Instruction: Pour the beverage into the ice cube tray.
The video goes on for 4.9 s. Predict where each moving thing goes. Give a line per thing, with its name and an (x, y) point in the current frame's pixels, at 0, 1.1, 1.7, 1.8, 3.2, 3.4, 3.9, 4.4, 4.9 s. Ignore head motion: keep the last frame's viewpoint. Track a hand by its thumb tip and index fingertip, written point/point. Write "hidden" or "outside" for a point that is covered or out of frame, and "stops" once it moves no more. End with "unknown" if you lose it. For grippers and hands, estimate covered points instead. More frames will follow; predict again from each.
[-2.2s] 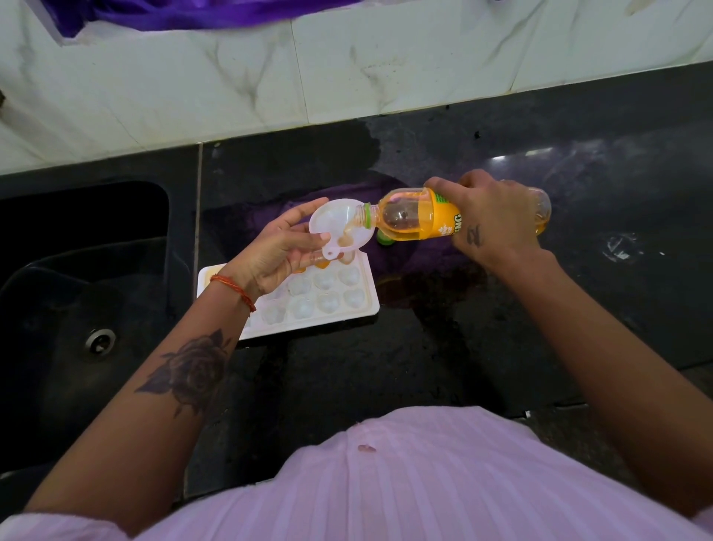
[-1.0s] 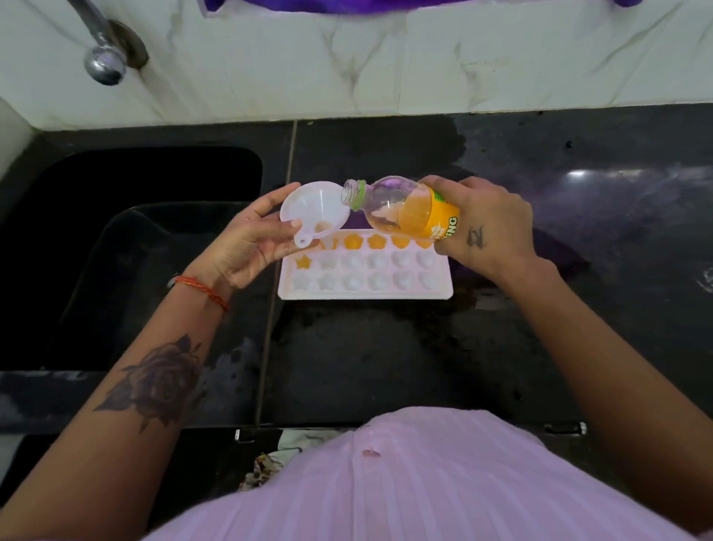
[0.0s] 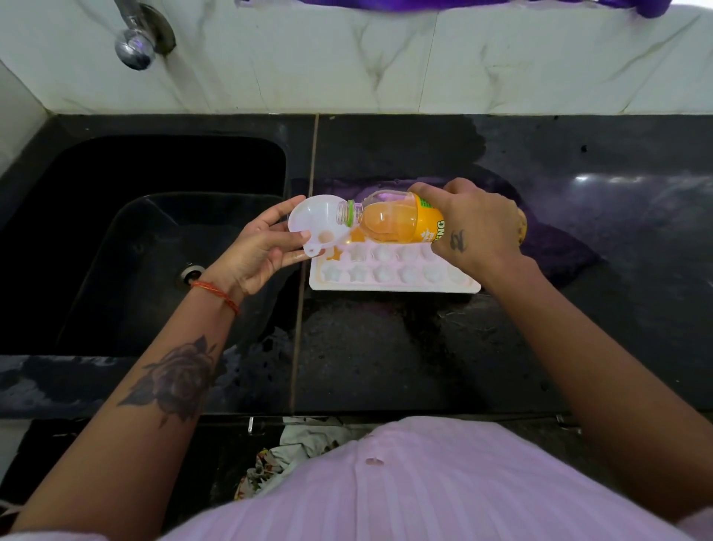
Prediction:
orange drink bottle: (429, 219) (429, 206) (462, 218) (463, 217) (495, 227) (496, 227) (487, 223) (501, 229) (525, 234)
white plastic funnel: (320, 222) (331, 212) (353, 223) (353, 223) (382, 220) (381, 222) (379, 219) (398, 216) (407, 222)
left hand: (310, 238)/(309, 202) (319, 229)/(318, 192) (341, 239)/(343, 205) (341, 239)/(343, 204) (369, 237)/(374, 202) (368, 237)/(372, 204) (366, 233)/(369, 200) (385, 230)/(389, 198) (394, 234)/(398, 202)
right hand: (433, 233)/(418, 180) (429, 229)/(422, 173) (463, 228)/(448, 177) (461, 228)/(447, 177) (490, 237)/(482, 188) (490, 235)/(483, 188) (483, 238)/(479, 183) (498, 249)/(503, 190) (520, 243)/(511, 194)

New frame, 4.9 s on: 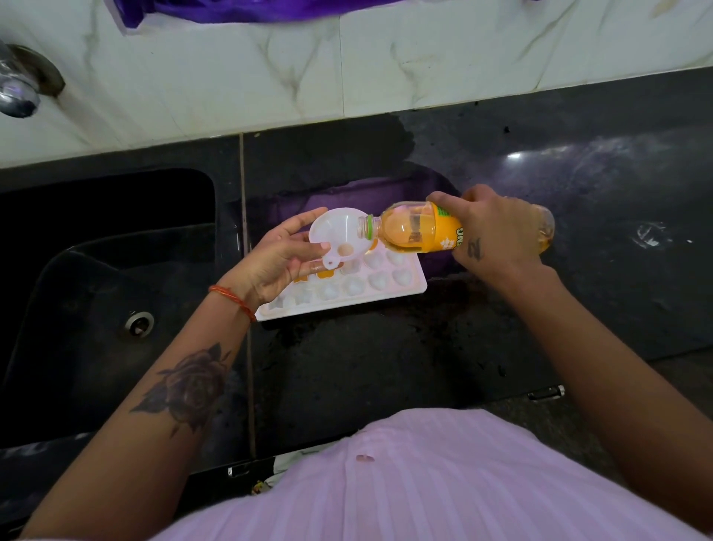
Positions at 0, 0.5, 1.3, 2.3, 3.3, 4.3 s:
orange drink bottle: (456, 228) (447, 226) (479, 231) (475, 224) (507, 228) (478, 222)
white plastic funnel: (341, 235) (339, 230) (368, 231) (377, 224) (395, 228) (380, 218)
left hand: (329, 250)/(329, 215) (326, 246)/(329, 211) (354, 244)/(358, 212) (362, 238)/(366, 206) (382, 239)/(385, 208) (366, 234)/(369, 201)
right hand: (454, 237)/(435, 191) (443, 241)/(431, 190) (476, 246)/(464, 194) (470, 241)/(470, 187) (507, 240)/(495, 189) (474, 241)/(475, 187)

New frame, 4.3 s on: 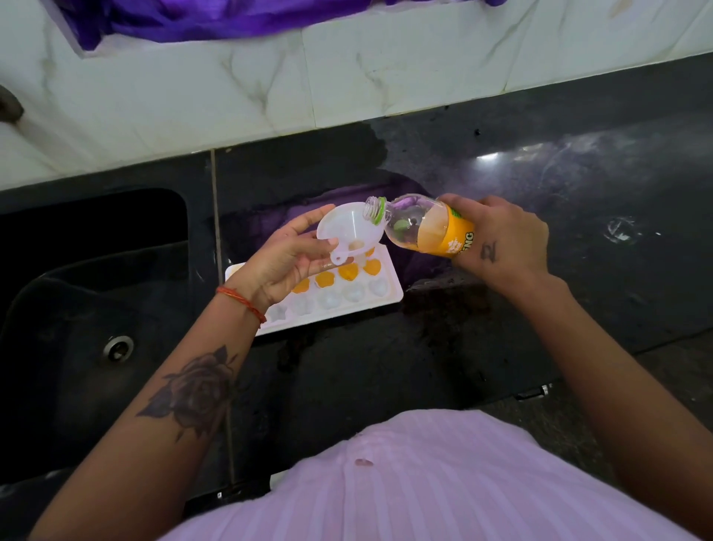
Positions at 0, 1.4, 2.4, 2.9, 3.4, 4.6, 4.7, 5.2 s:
orange drink bottle: (448, 229) (343, 256) (337, 257) (373, 257) (376, 253) (374, 253) (370, 252) (399, 255)
white plastic funnel: (351, 230) (229, 294) (229, 288) (259, 286) (259, 284) (260, 283) (259, 281) (287, 280)
left hand: (337, 247)/(339, 213) (213, 315)/(220, 271) (212, 312)/(218, 267) (242, 309)/(247, 266) (243, 305)/(249, 263) (244, 303)/(251, 260) (243, 301)/(252, 259) (270, 299)/(281, 257)
right hand: (445, 248)/(442, 194) (353, 263)/(317, 222) (349, 271)/(316, 220) (380, 267)/(348, 221) (383, 261)/(349, 217) (381, 262)/(349, 215) (380, 265)/(349, 216) (407, 263)/(377, 214)

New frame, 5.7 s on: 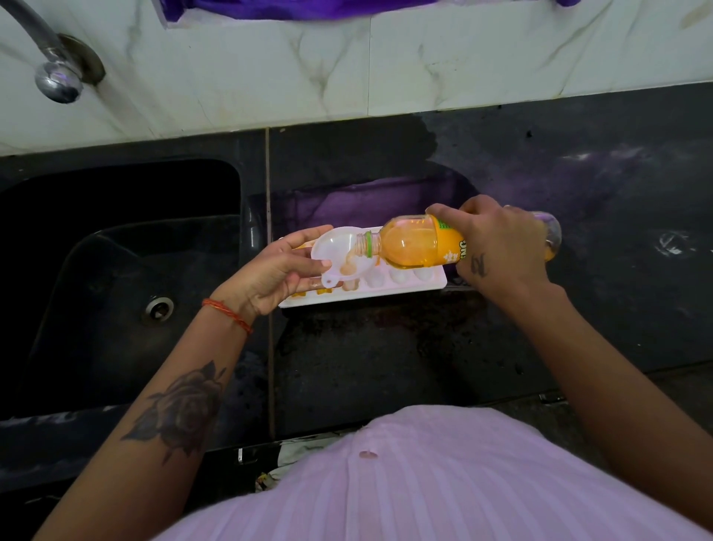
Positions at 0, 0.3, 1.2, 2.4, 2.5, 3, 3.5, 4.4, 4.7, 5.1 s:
orange drink bottle: (458, 240) (451, 239) (488, 243) (507, 247) (512, 248) (521, 247) (509, 244) (547, 250) stops
white plastic funnel: (344, 254) (342, 251) (372, 247) (399, 241) (401, 243) (402, 245) (404, 240) (428, 241) stops
left hand: (328, 270)/(339, 233) (326, 266)/(337, 229) (356, 261)/(366, 226) (382, 255)/(390, 222) (384, 257)/(392, 223) (385, 258)/(395, 224) (385, 254)/(395, 219) (410, 253)/(419, 222) stops
right hand: (462, 248)/(437, 200) (455, 251)/(436, 199) (490, 252)/(470, 202) (504, 264)/(501, 207) (507, 266)/(503, 207) (515, 258)/(504, 202) (503, 261)/(500, 203) (543, 262)/(533, 209) (543, 258)/(533, 204) (543, 260)/(536, 203)

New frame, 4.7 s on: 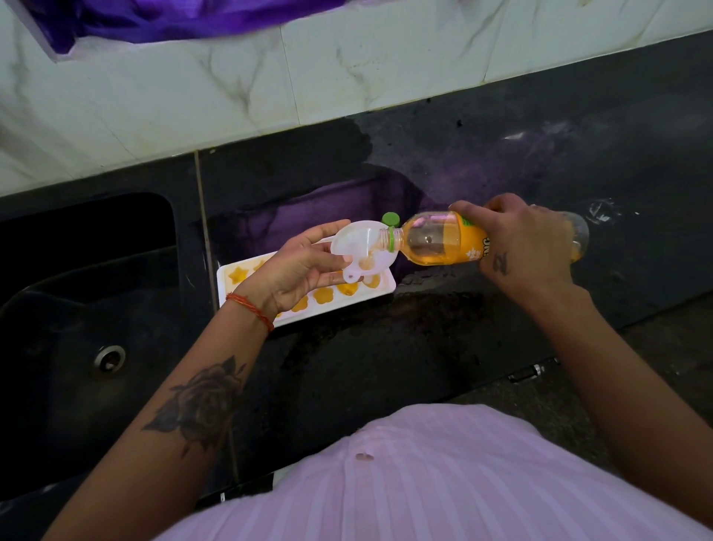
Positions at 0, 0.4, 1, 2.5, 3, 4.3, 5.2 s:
orange drink bottle: (479, 238) (482, 238) (469, 236) (351, 160) stops
white plastic funnel: (364, 249) (366, 248) (362, 245) (257, 203) (249, 203) stops
green bottle cap: (391, 219) (391, 219) (391, 219) (391, 219) (386, 219) (339, 72) (333, 72)
left hand: (351, 263)/(357, 229) (353, 262)/(359, 228) (349, 259)/(353, 226) (257, 207)/(226, 173) (373, 159)/(330, 103) (366, 159)/(333, 105) (365, 158)/(337, 100)
right hand: (478, 249)/(460, 197) (479, 251)/(462, 197) (471, 252)/(457, 196) (337, 201)/(355, 138) (386, 233)/(375, 216) (330, 95)/(337, 74) (327, 86)/(331, 70)

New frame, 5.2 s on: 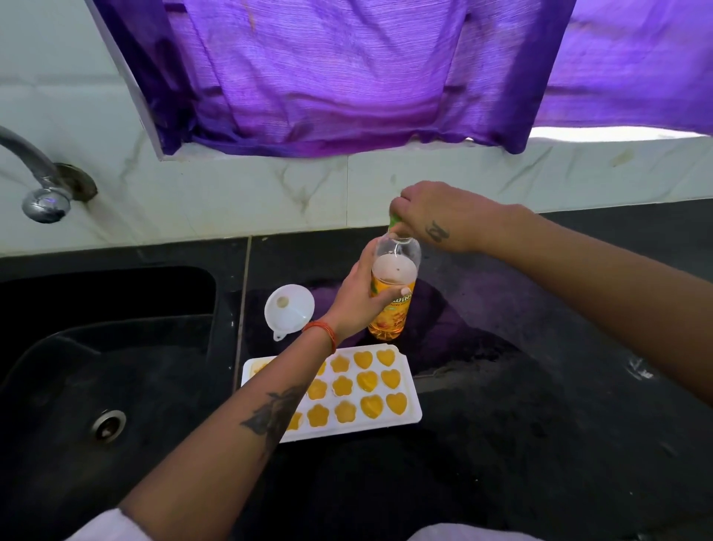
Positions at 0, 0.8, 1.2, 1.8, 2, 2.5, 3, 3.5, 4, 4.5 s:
orange drink bottle: (393, 283) (394, 282) (394, 285) (389, 277) (376, 246) (366, 202) stops
white plastic funnel: (290, 309) (290, 309) (290, 309) (290, 309) (290, 309) (291, 308) (302, 288) (290, 265) (304, 250) (302, 249)
green bottle cap: (396, 220) (402, 220) (403, 221) (394, 218) (376, 186) (369, 152) stops
left hand: (408, 285)/(392, 233) (407, 288)/(387, 236) (407, 289)/(389, 238) (346, 307)/(344, 280) (315, 298)/(317, 277) (283, 273)/(270, 296) (296, 272)/(287, 269) (278, 266)/(272, 253) (286, 247)/(295, 239) (289, 287)/(281, 268)
right hand: (387, 226)/(391, 209) (375, 215)/(408, 215) (381, 216)/(411, 211) (365, 305)/(394, 275) (356, 274)/(382, 250) (348, 230)/(374, 215) (369, 314)/(371, 305) (391, 346)/(385, 338) stops

